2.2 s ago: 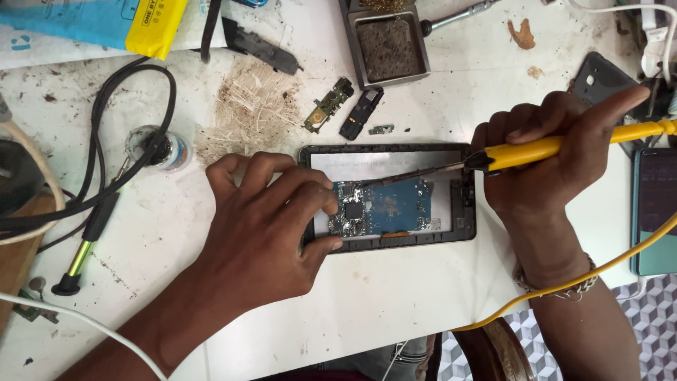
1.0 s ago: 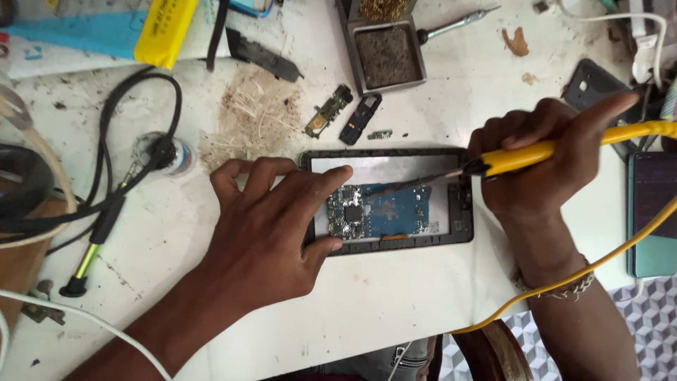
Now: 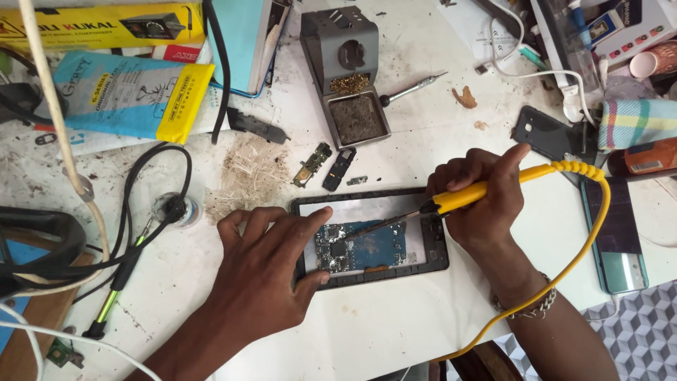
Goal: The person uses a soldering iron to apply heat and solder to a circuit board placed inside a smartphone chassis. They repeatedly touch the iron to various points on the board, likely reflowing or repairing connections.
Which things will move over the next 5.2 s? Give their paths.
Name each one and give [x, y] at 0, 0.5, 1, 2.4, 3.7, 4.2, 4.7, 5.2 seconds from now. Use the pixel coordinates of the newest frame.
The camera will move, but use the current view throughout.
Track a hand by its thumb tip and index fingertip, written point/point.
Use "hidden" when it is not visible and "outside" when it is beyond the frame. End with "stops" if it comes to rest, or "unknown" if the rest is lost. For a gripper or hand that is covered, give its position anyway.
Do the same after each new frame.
left hand: [322, 280]/[325, 212] [322, 279]/[325, 211] [322, 279]/[326, 211] [321, 278]/[322, 208] [332, 291]/[323, 211] [332, 288]/[324, 212] stops
right hand: [533, 148]/[470, 191] [533, 151]/[469, 192] [533, 152]/[468, 195] [534, 151]/[470, 198] [542, 159]/[475, 196] [541, 159]/[474, 195] [541, 157]/[477, 192] [537, 153]/[473, 193]

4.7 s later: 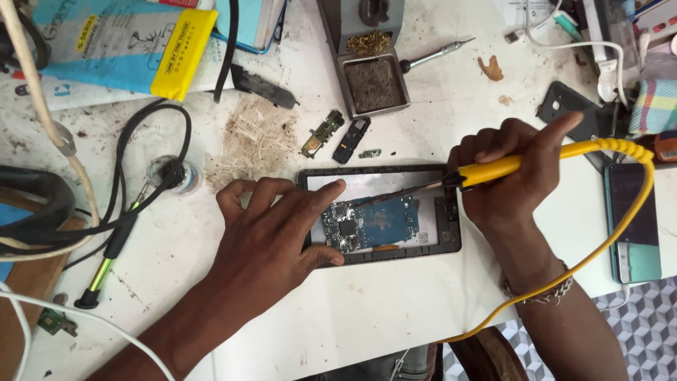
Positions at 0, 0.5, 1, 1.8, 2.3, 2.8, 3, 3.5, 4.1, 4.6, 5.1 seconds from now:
left hand: [341, 264]/[339, 187] [339, 264]/[339, 185] [340, 262]/[339, 184] [341, 262]/[339, 185] [342, 260]/[339, 185] [335, 252]/[334, 170] [336, 250]/[329, 164] [290, 229]/[325, 197] [347, 254]/[334, 178] [348, 272]/[340, 183] [339, 264]/[343, 183]
right hand: [584, 136]/[502, 171] [580, 131]/[499, 172] [588, 135]/[504, 172] [583, 142]/[501, 175] [579, 142]/[502, 179] [583, 144]/[500, 179] [586, 152]/[501, 169] [595, 147]/[505, 179] [600, 142]/[508, 179] stops

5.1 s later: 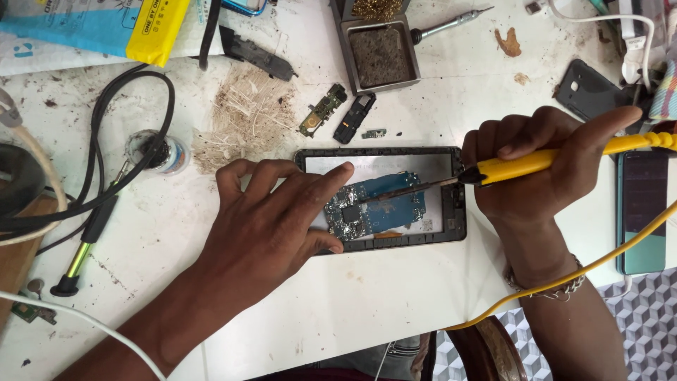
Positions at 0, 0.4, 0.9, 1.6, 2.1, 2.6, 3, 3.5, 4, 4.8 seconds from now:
left hand: [340, 252]/[348, 166] [341, 250]/[348, 166] [344, 256]/[347, 168] [346, 260]/[345, 167] [349, 259]/[345, 166] [350, 258]/[346, 168] [351, 258]/[346, 169] [350, 259]/[345, 168] [352, 257]/[343, 167] [337, 226]/[345, 168]

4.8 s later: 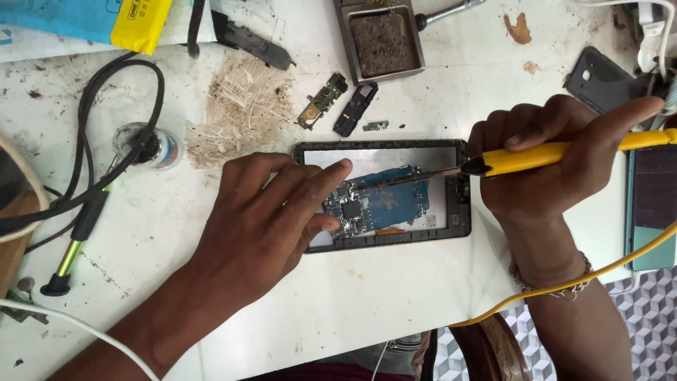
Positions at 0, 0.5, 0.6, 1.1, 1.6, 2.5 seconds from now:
left hand: [337, 222]/[346, 161] [352, 251]/[344, 162] [352, 255]/[344, 163] [355, 276]/[353, 164] stops

